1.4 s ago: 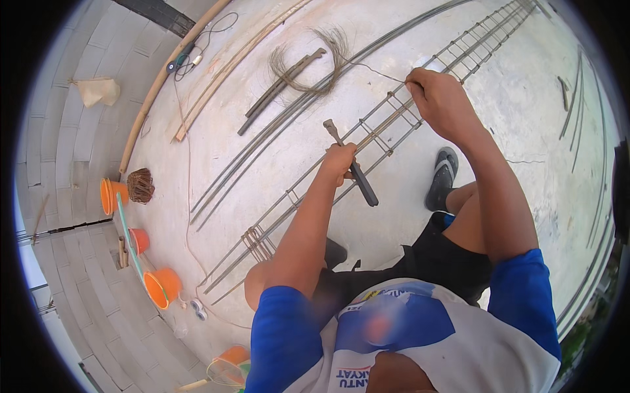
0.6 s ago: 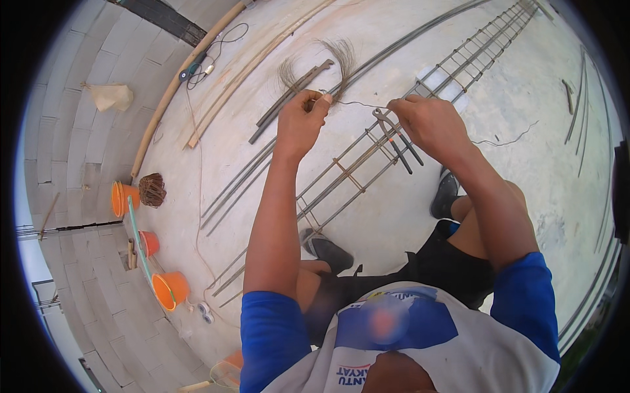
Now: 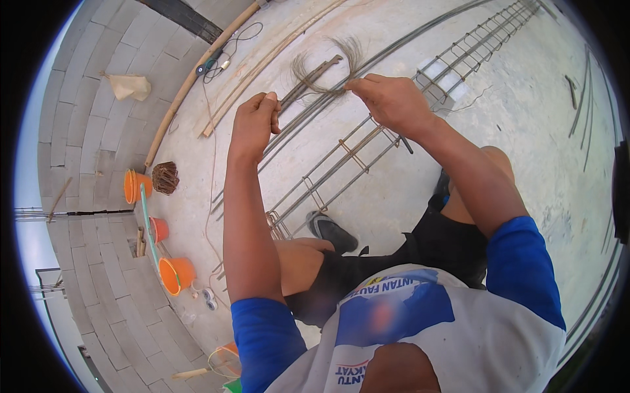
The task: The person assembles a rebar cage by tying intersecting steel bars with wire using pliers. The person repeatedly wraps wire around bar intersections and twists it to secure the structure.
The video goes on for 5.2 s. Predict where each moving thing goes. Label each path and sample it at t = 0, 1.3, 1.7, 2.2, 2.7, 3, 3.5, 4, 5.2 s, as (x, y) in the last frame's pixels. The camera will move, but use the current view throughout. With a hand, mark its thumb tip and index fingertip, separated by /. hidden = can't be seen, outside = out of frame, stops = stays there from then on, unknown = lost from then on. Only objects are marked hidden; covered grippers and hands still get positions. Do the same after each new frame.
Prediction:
strand of tie wire: (340, 90) (373, 147) (360, 146) (353, 145) (351, 145) stops
left hand: (274, 92)/(279, 110) (354, 144)/(351, 149) (353, 143)/(352, 146) (348, 135)/(349, 139) (342, 134)/(345, 138) (342, 132)/(346, 136) (346, 141)/(346, 142) (348, 155)/(347, 150) (341, 147)/(342, 142)
right hand: (363, 94)/(350, 85) (385, 149)/(383, 147) (367, 147)/(367, 147) (352, 147)/(358, 147) (352, 147)/(359, 152) (351, 147)/(359, 151) (353, 147)/(359, 152) (352, 147)/(358, 152) (350, 152)/(359, 153)

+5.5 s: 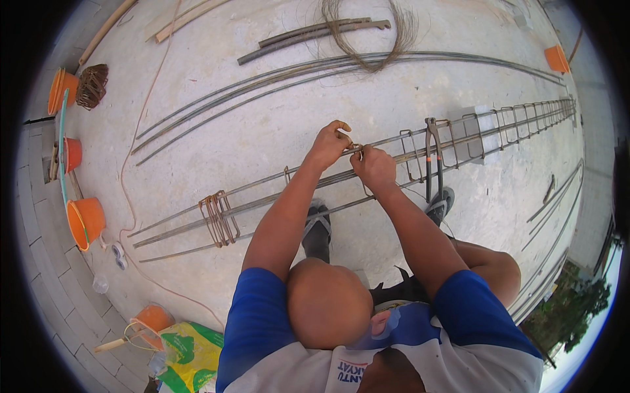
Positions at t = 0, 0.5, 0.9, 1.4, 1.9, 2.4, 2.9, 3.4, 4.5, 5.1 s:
black-handled tying pliers: (433, 157) (433, 157) (433, 157) (433, 157) (433, 157) (433, 157) (433, 157) (433, 157) (428, 150) (370, 119)
strand of tie wire: (355, 148) (355, 149) (356, 148) (370, 149) (436, 97) (424, 76) (427, 98) (410, 88) (371, 90) (354, 98)
left hand: (350, 142)/(349, 133) (350, 143)/(347, 135) (352, 144)/(348, 136) (357, 147)/(353, 140) (358, 146)/(356, 138) (353, 148)/(350, 135) (359, 152)/(353, 139) (366, 157)/(355, 157) (358, 138)/(354, 141) (355, 139)/(357, 142)
right hand: (358, 157)/(365, 158) (357, 156)/(364, 158) (358, 154)/(363, 159) (378, 153)/(380, 153) (374, 145)/(376, 146) (367, 150)/(367, 152) (372, 141)/(372, 140) (356, 144)/(354, 135) (445, 167)/(436, 149) (398, 119)/(379, 101)

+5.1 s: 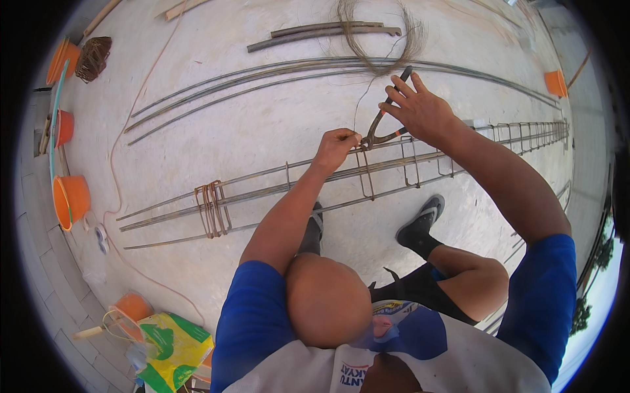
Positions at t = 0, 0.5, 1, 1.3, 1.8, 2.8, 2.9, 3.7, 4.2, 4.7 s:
black-handled tying pliers: (386, 118) (374, 118) (392, 104) (407, 77) (389, 112) (394, 123) (395, 124) (400, 130) (383, 129) (395, 124)
strand of tie wire: (360, 98) (363, 111) (412, 108) (441, 109) (444, 51) (466, 60) (469, 74) (466, 70) (449, 36) (492, 67)
left hand: (357, 139)/(358, 142) (361, 139)/(362, 139) (400, 132)/(386, 117) (386, 107)/(381, 106) (392, 124)/(383, 117) (407, 129)/(394, 120) (410, 127)/(398, 122) (413, 136)/(394, 115) (407, 132)/(402, 120) (416, 139)/(409, 133)
right hand: (403, 123)/(387, 103) (391, 111)/(386, 99) (394, 116)/(390, 109) (375, 112)/(368, 97) (382, 111)/(384, 106) (415, 118)/(409, 113) (415, 125)/(410, 119) (411, 127)/(407, 120) (399, 105)/(399, 100) (410, 127)/(407, 112)

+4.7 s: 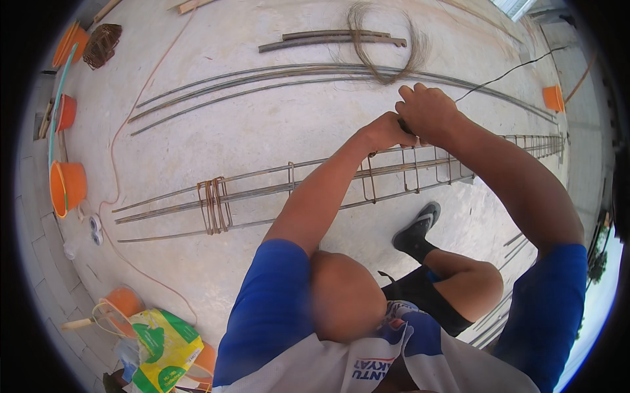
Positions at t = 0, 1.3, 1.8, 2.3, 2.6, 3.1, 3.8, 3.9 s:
black-handled tying pliers: (403, 127) (404, 157) (396, 147) (401, 167) (383, 186) (359, 173) (393, 159) (416, 154)
strand of tie wire: (492, 80) hidden hidden (450, 215) (419, 183) (394, 181) (388, 166) (389, 161)
left hand: (418, 145)/(411, 139) (282, 259)/(283, 254) (282, 268)/(283, 263) (282, 270)/(282, 264) (281, 270)/(281, 265) (261, 282)/(260, 275) (253, 281)/(252, 274) (255, 280)/(253, 274)
right hand: (414, 133)/(412, 119) (424, 185)/(422, 164) (406, 157)/(412, 149) (423, 183)/(412, 169) (409, 203)/(391, 182) (378, 202)/(379, 187) (394, 188)/(405, 173) (414, 178)/(427, 166)

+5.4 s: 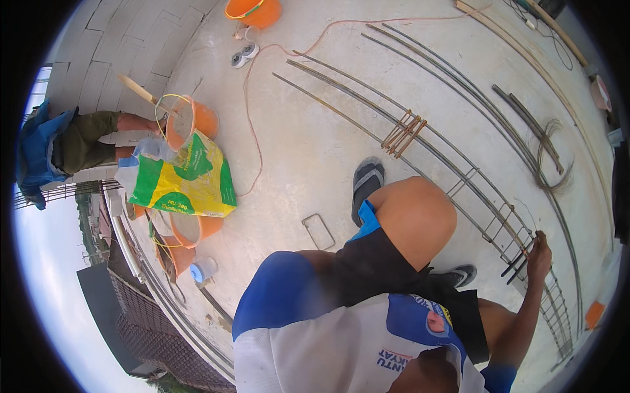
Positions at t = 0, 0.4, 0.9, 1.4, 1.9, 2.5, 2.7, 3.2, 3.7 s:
strand of tie wire: (530, 214) (520, 198) (523, 214) (450, 185) (470, 199) (468, 196) (469, 196) (455, 189) (424, 154)
left hand: (344, 246)/(342, 241) (349, 254)/(345, 250) (326, 211)/(323, 208) (321, 171)/(322, 167) (417, 78)/(409, 81) (406, 147)/(401, 142) (416, 153)/(411, 149) (424, 156)/(420, 156) (403, 140)/(400, 139)
right hand: (539, 240)/(539, 233) (530, 217)/(529, 214) (527, 231)/(524, 231) (454, 196)/(457, 203) (470, 212)/(470, 217) (468, 212)/(471, 212) (468, 212)/(472, 211) (447, 197)/(444, 201) (419, 166)/(423, 169)

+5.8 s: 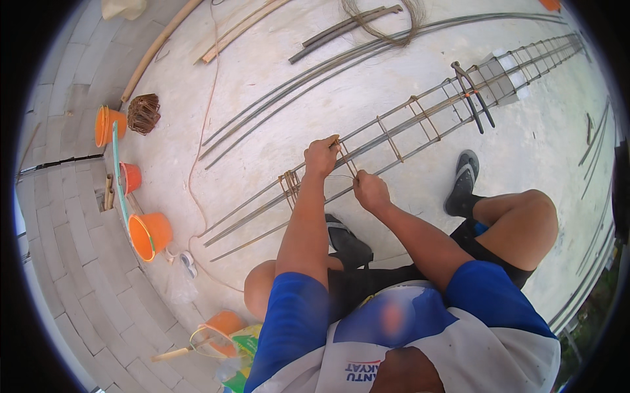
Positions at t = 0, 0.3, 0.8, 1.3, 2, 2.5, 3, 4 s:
strand of tie wire: (345, 176) (350, 171) (333, 173) (326, 182) (314, 186) (302, 193) (317, 191) (319, 215)
bunch of rusty stirrups: (290, 188) (290, 188) (290, 188) (299, 183) (259, 213) stops
rectangular steel stirrup: hidden hidden (314, 181) (318, 178) (314, 179) (303, 184) stops
left hand: (339, 148)/(336, 139) (341, 144)/(336, 136) (247, 160)/(241, 155) (324, 206)/(304, 168) (277, 228)/(257, 201) (272, 226)/(258, 203) (273, 223)/(262, 217) (266, 215)/(261, 215)
right hand: (354, 181)/(360, 184) (360, 177)/(364, 180) (340, 192)/(342, 189) (328, 195)/(332, 191) (326, 198)/(331, 195) (314, 204)/(320, 203) (326, 204)/(333, 201) (327, 229)/(341, 226)

